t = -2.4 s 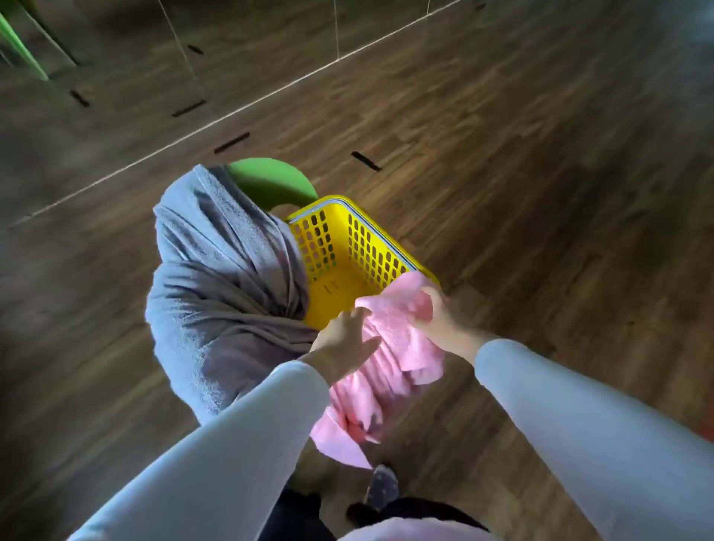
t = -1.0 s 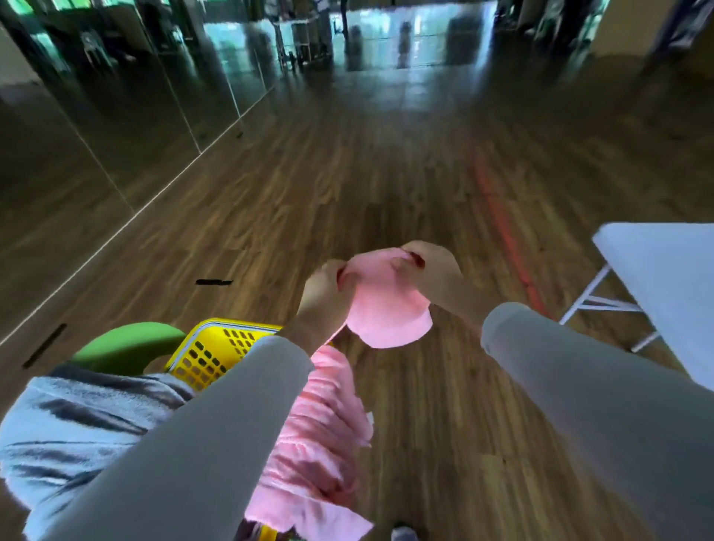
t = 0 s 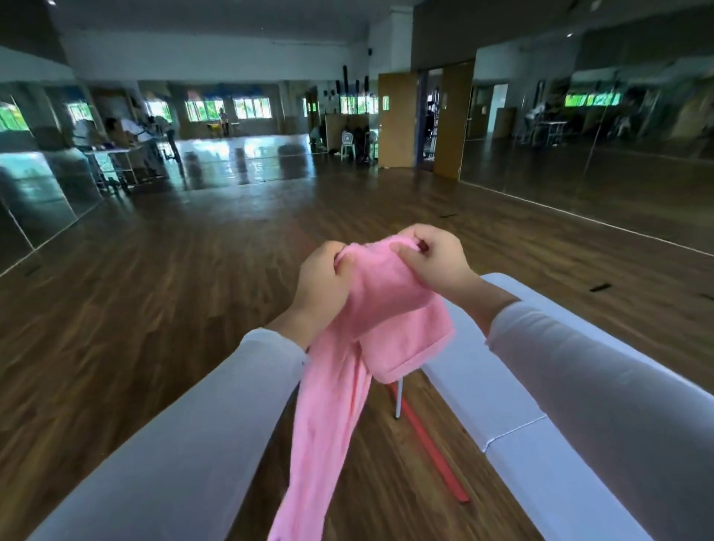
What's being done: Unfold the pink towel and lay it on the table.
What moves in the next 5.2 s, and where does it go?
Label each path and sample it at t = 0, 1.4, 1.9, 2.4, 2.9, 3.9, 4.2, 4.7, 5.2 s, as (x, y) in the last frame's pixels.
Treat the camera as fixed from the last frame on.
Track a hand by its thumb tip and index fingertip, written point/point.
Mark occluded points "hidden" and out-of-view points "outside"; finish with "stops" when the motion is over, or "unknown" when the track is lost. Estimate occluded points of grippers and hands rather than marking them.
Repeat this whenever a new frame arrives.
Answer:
pink towel: (363, 340) (315, 209) (319, 201) (304, 190) (308, 193) (306, 186) (314, 182) (324, 180) (339, 176)
left hand: (347, 255)/(348, 256) (301, 171)/(305, 169) (308, 161)/(309, 162) (285, 148)/(287, 151) (302, 153)/(300, 153) (287, 128)/(286, 134) (291, 121)/(287, 131) (307, 123)/(308, 127) (321, 120)/(318, 125)
right hand: (399, 247)/(399, 250) (329, 168)/(329, 168) (311, 158)/(313, 159) (309, 152)/(310, 156) (304, 147)/(303, 150) (326, 159)/(335, 162) (338, 152)/(342, 156) (370, 146)/(368, 149) (386, 142)/(385, 144)

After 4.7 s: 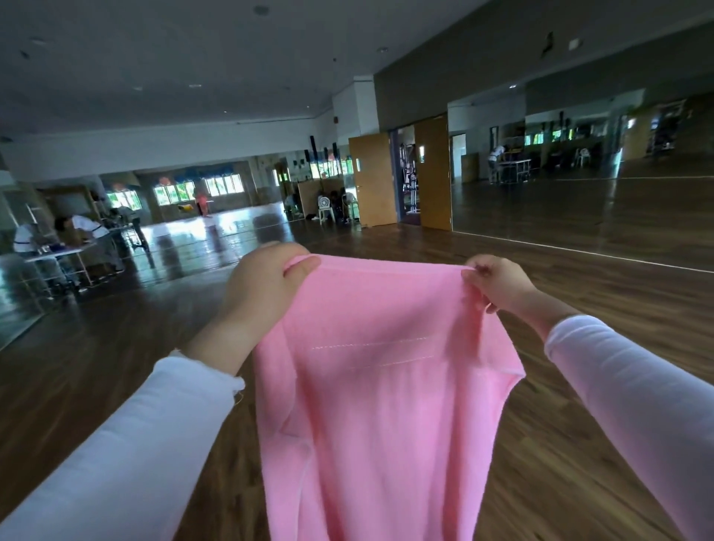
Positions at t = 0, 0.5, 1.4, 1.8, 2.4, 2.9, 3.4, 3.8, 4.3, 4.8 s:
pink towel: (379, 396) (418, 374) (594, 342) outside outside hidden hidden hidden hidden hidden
left hand: (315, 253)/(316, 261) (352, 239)/(344, 252) (574, 180)/(557, 198) outside unknown
right hand: (467, 271)/(463, 278) (504, 255)/(504, 261) (701, 175)/(692, 178) outside outside unknown

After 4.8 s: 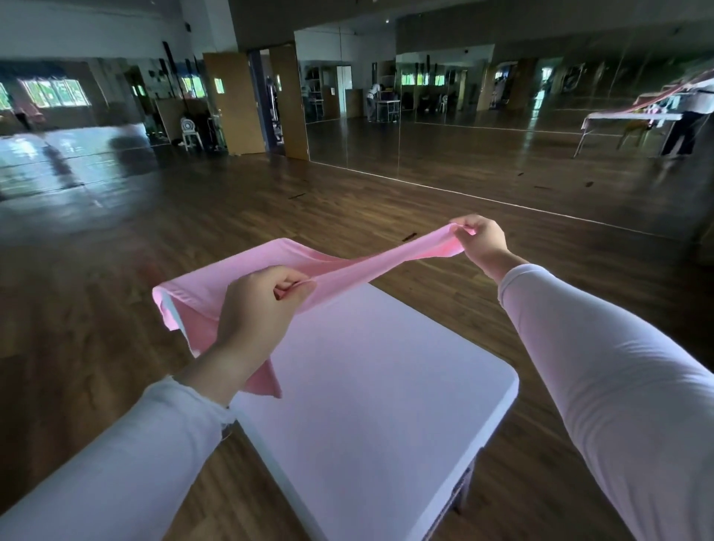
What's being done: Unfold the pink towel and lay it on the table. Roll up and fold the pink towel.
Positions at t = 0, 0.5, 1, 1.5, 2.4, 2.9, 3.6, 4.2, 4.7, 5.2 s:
pink towel: (312, 273) (329, 328) (360, 354) (380, 359) (364, 351) (362, 358) (370, 354) (388, 339) (396, 334) (399, 333)
left hand: (309, 284)/(306, 280) (357, 399)/(357, 391) (388, 513)/(390, 505) (423, 533)/(424, 521) outside/(365, 527) outside (409, 531)/(394, 516) (486, 448)/(466, 430) (475, 427)/(468, 434) (492, 410)/(480, 401)
right hand: (456, 226)/(448, 225) (488, 311)/(479, 312) (506, 390)/(495, 397) (522, 394)/(502, 397) (468, 462)/(439, 458) (458, 461)/(433, 460) (478, 443)/(460, 435) (520, 386)/(506, 380) (517, 374)/(511, 377) (525, 365)/(520, 368)

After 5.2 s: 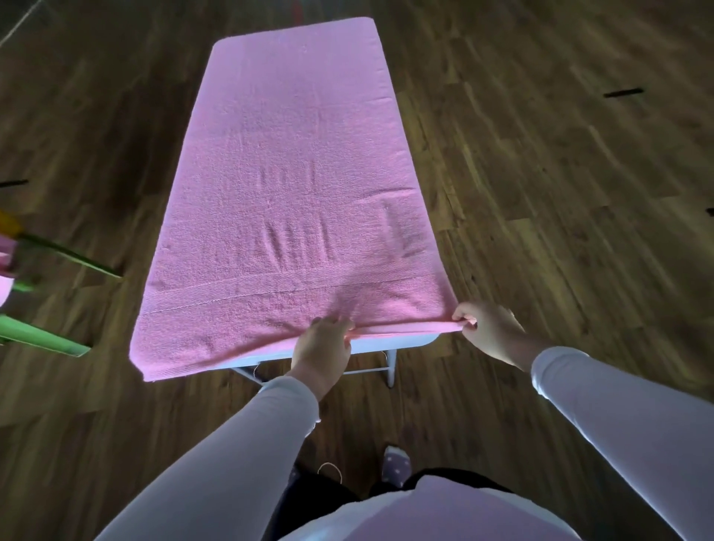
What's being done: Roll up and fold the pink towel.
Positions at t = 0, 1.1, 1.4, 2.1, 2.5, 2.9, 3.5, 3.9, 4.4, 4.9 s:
pink towel: (296, 190) (285, 190) (281, 194) (262, 189) (251, 192) (261, 178) (273, 173) (274, 175) (279, 177) (281, 174)
left hand: (349, 335)/(351, 319) (229, 357)/(244, 326) (166, 356)/(178, 343) (132, 348)/(143, 340) (180, 348)/(192, 313) (214, 351)/(222, 333) (281, 350)/(287, 325) (285, 339)/(293, 314) (288, 335)/(290, 313) (284, 339)/(290, 310)
right hand: (464, 325)/(454, 325) (365, 347)/(338, 324) (354, 340)/(331, 321) (315, 386)/(325, 318) (323, 373)/(323, 317) (358, 348)/(344, 323) (361, 331)/(357, 323) (426, 321)/(411, 306) (448, 290)/(458, 290) (371, 325)/(364, 300)

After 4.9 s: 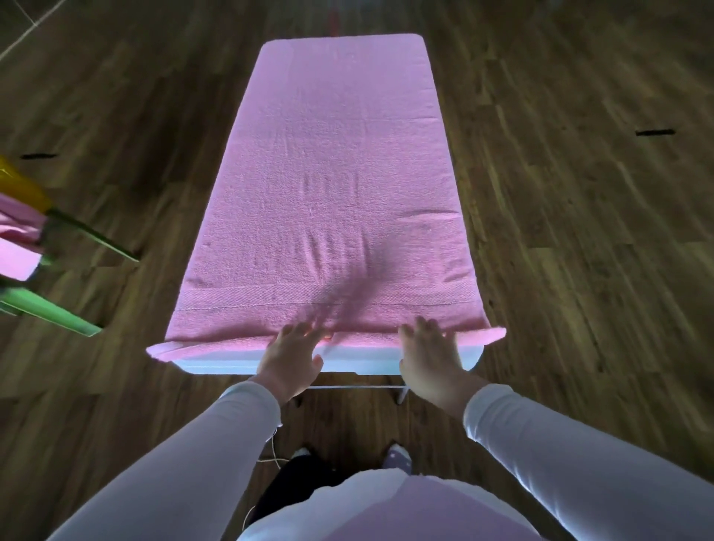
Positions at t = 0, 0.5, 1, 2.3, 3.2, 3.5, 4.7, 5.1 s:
pink towel: (337, 190) (322, 188) (310, 187) (315, 185) (326, 179) (333, 182) (334, 179) (322, 176)
left hand: (321, 354)/(327, 324) (203, 349)/(222, 311) (166, 342)/(171, 334) (222, 327)/(228, 311) (325, 331)/(338, 309) (328, 328)/(338, 305) (260, 344)/(262, 314) (160, 331)/(177, 319)
right hand: (411, 350)/(404, 324) (375, 367)/(348, 332) (366, 359)/(345, 326) (406, 333)/(407, 313) (443, 342)/(432, 321) (485, 330)/(471, 322) (374, 331)/(360, 318) (364, 321)/(351, 304)

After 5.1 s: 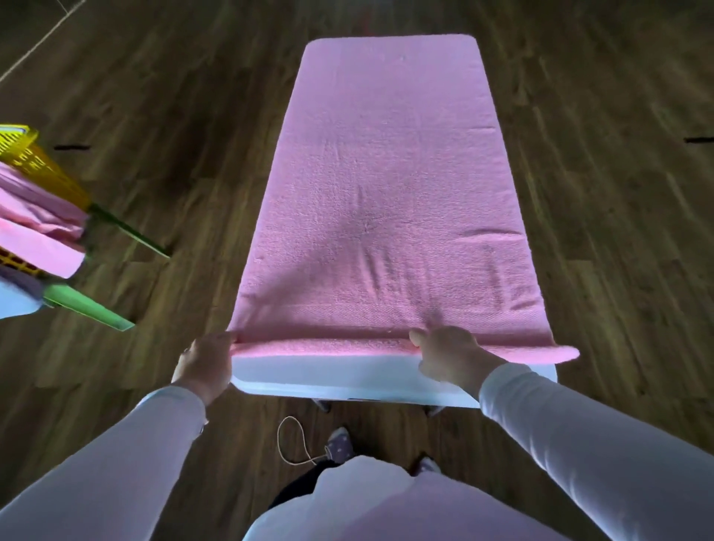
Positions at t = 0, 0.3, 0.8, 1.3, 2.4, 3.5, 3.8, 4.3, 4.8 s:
pink towel: (390, 195) (380, 194) (381, 196) (387, 180) (387, 173) (388, 169) (386, 170) (385, 176) (384, 166)
left hand: (220, 350)/(234, 336) (225, 326)/(219, 331) (314, 371)/(318, 349) (300, 319)/(293, 307) (301, 319)/(303, 296) (308, 284)/(305, 276) (296, 272)/(294, 264) (317, 289)/(307, 284) (312, 279)/(310, 268)
right hand: (432, 352)/(415, 331) (428, 347)/(411, 321) (439, 350)/(418, 318) (493, 332)/(499, 313) (490, 332)/(483, 312) (476, 294)/(476, 290) (497, 278)/(491, 271) (469, 298)/(479, 302) (477, 286)/(478, 274)

